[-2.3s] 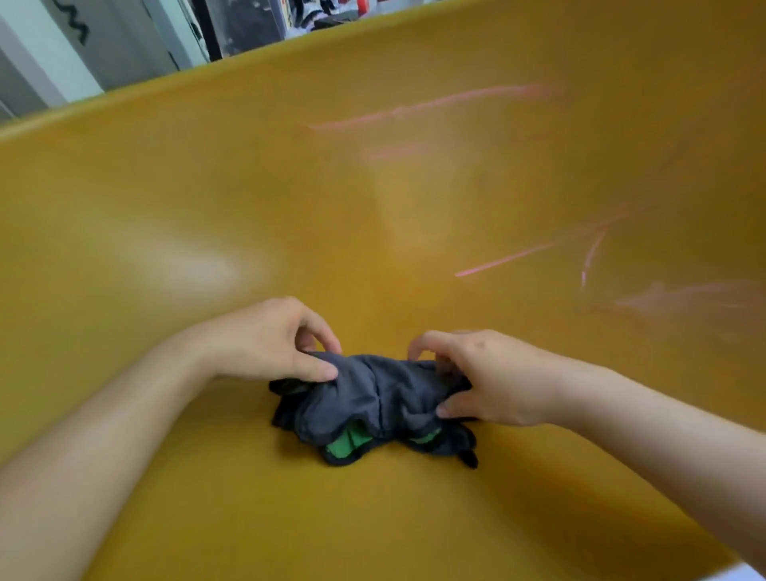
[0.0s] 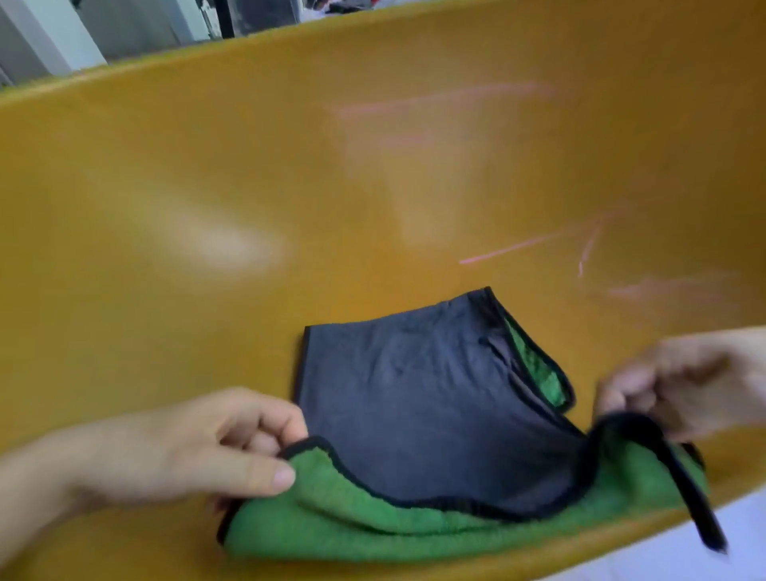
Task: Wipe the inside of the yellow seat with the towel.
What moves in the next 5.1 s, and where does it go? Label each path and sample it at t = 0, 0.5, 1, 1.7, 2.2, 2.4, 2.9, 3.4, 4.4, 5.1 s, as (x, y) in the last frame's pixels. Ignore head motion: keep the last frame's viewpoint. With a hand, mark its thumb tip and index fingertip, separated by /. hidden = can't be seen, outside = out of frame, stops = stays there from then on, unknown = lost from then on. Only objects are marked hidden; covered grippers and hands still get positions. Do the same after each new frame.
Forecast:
gray and green towel: (445, 441) (419, 390) (412, 371) (441, 456) (424, 382) (412, 321) (429, 280) (417, 287) (452, 302) (560, 367)
left hand: (293, 491)/(291, 486) (263, 391)/(291, 415) (322, 293)/(320, 293) (317, 419)/(321, 425) (462, 414)/(497, 385) (434, 329)/(455, 304) (464, 300)/(453, 274) (423, 252)/(440, 217) (494, 237)/(477, 237) (697, 334)/(658, 345)

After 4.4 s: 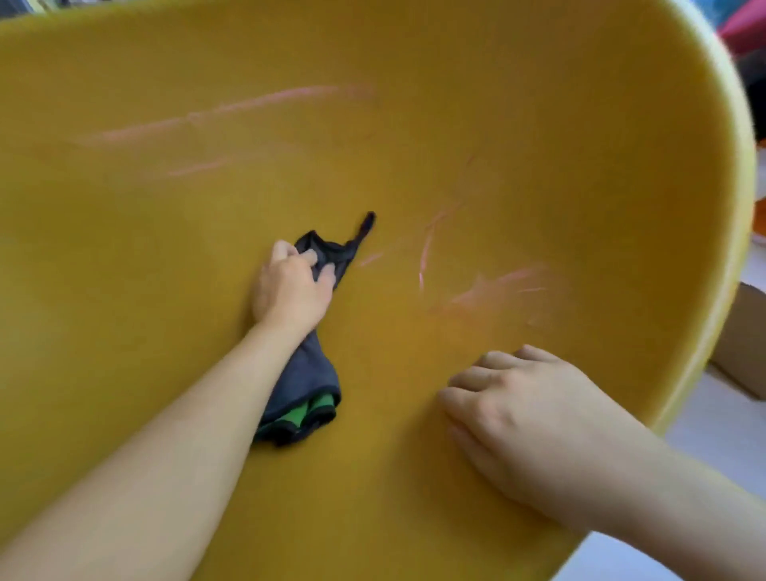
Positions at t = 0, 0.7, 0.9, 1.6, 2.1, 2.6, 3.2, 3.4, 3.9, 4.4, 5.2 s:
gray and green towel: (306, 341) (406, 409) (466, 415) (465, 399) (366, 326) (397, 315) (422, 344) (419, 363) (495, 156) (553, 179) (447, 385)
left hand: (330, 261)/(316, 263) (520, 343)/(490, 362) (565, 374)/(549, 365) (581, 319)/(567, 318) (401, 243)/(382, 249) (442, 228)/(431, 226) (547, 319)/(551, 285) (406, 336)/(410, 299) (352, 337)/(361, 303) (347, 339)/(357, 305) (448, 331)/(423, 298)
right hand: (457, 440)/(472, 437) (643, 297)/(617, 253) (644, 304)/(600, 303) (649, 313)/(593, 289) (579, 327)/(581, 342) (551, 297)/(550, 294) (521, 262)/(512, 272) (452, 355)/(498, 310) (469, 141)/(453, 131) (518, 122)/(499, 98) (460, 283)/(444, 294)

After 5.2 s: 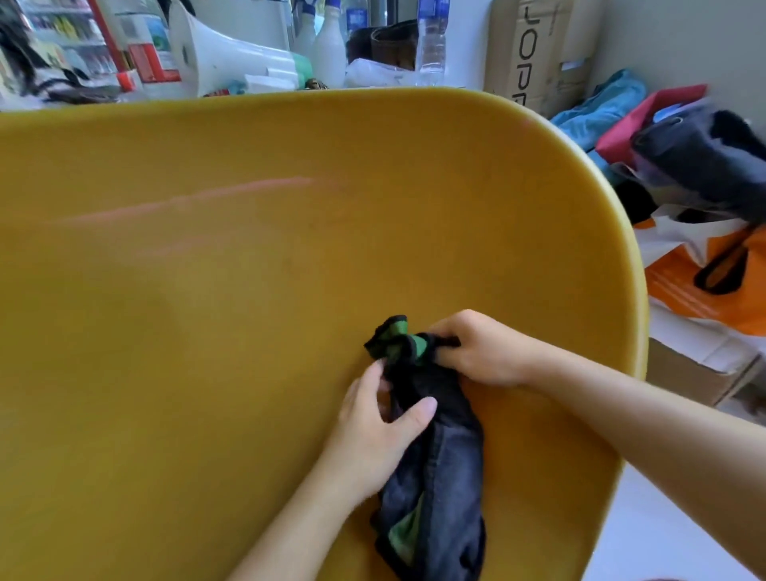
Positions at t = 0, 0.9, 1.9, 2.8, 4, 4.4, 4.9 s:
gray and green towel: (431, 449) (413, 464) (519, 161) (526, 252) (252, 360) (261, 368) (311, 289)
left hand: (433, 397)/(405, 366) (335, 485)/(366, 444) (371, 415)/(391, 361) (431, 378)/(420, 331) (284, 397)/(276, 368) (289, 391)/(286, 343) (331, 299)/(330, 263)
right hand: (436, 350)/(423, 361) (411, 356)/(387, 360) (472, 194)/(463, 169) (501, 254)/(496, 216) (224, 362)/(215, 334) (350, 337)/(342, 322) (363, 335)/(361, 307)

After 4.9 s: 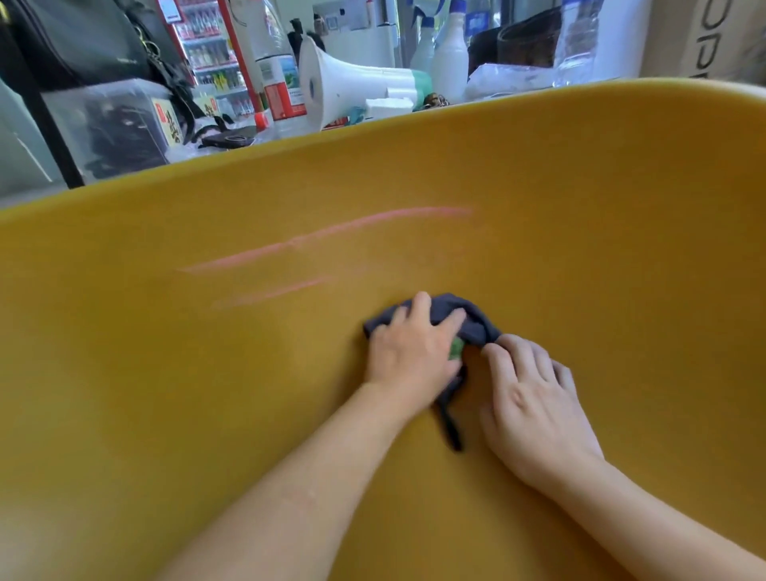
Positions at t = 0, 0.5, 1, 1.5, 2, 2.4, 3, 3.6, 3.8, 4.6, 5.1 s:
gray and green towel: (433, 335) (387, 330) (310, 333) (234, 264) (251, 242) (329, 405) (305, 272) (335, 166) (345, 375) (418, 235) (406, 299)
left hand: (456, 349)/(455, 306) (401, 348)/(414, 303) (320, 362)/(353, 318) (244, 291)/(270, 251) (267, 277)/(281, 221) (329, 368)/(338, 327) (236, 173)/(222, 145) (248, 186)/(221, 149) (325, 157)/(310, 126) (328, 150)/(314, 129) (329, 157)/(313, 135)
right hand: (498, 400)/(493, 362) (495, 405)/(479, 373) (463, 427)/(448, 391) (391, 418)/(385, 371) (392, 417)/(384, 371) (365, 407)/(363, 340) (316, 289)/(280, 249) (343, 205)/(331, 158) (347, 385)/(310, 370) (421, 270)/(403, 222) (415, 326)/(386, 284)

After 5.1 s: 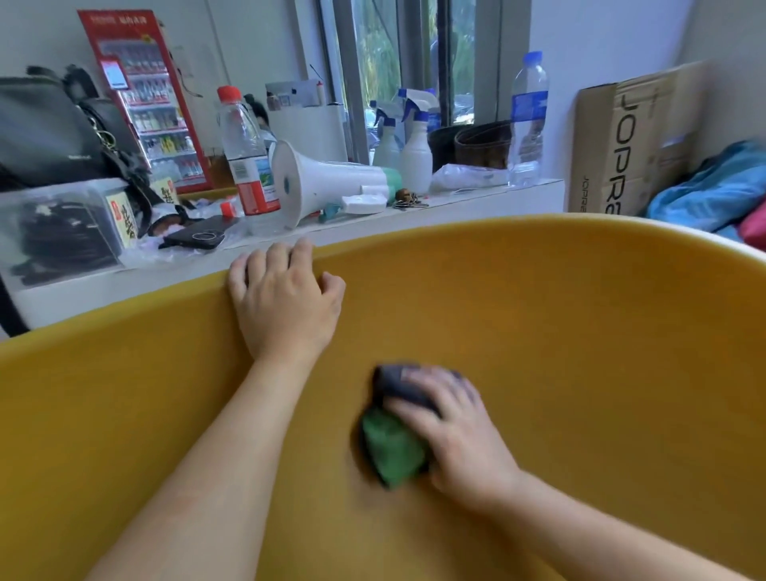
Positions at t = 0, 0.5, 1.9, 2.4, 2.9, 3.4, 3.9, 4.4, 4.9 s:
gray and green towel: (407, 419) (347, 278) (694, 565) outside outside outside outside outside hidden
left hand: (322, 275)/(302, 250) (312, 276)/(306, 252) (336, 345)/(347, 261) (405, 531)/(419, 450) outside/(479, 539) outside unknown
right hand: (421, 452)/(384, 403) (368, 310)/(340, 264) outside/(670, 536) outside/(709, 554) outside outside outside outside outside

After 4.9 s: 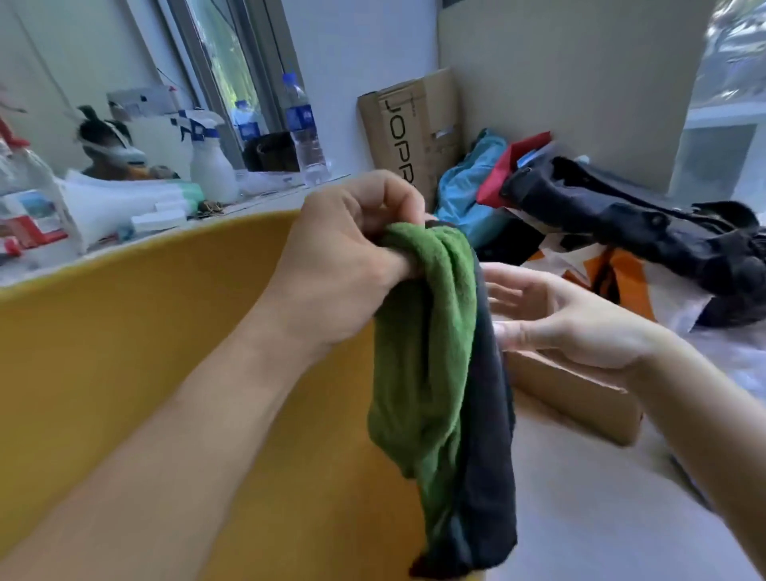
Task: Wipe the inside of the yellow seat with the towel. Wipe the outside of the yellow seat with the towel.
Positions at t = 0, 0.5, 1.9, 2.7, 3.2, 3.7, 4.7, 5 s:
gray and green towel: (449, 389) (503, 365) outside outside outside hidden hidden hidden
left hand: (426, 265)/(427, 239) (394, 401)/(398, 347) outside outside outside unknown
right hand: (498, 339)/(451, 294) (581, 204)/(566, 219) (592, 488)/(565, 467) (580, 479)/(570, 480) (389, 564)/(377, 553) unknown

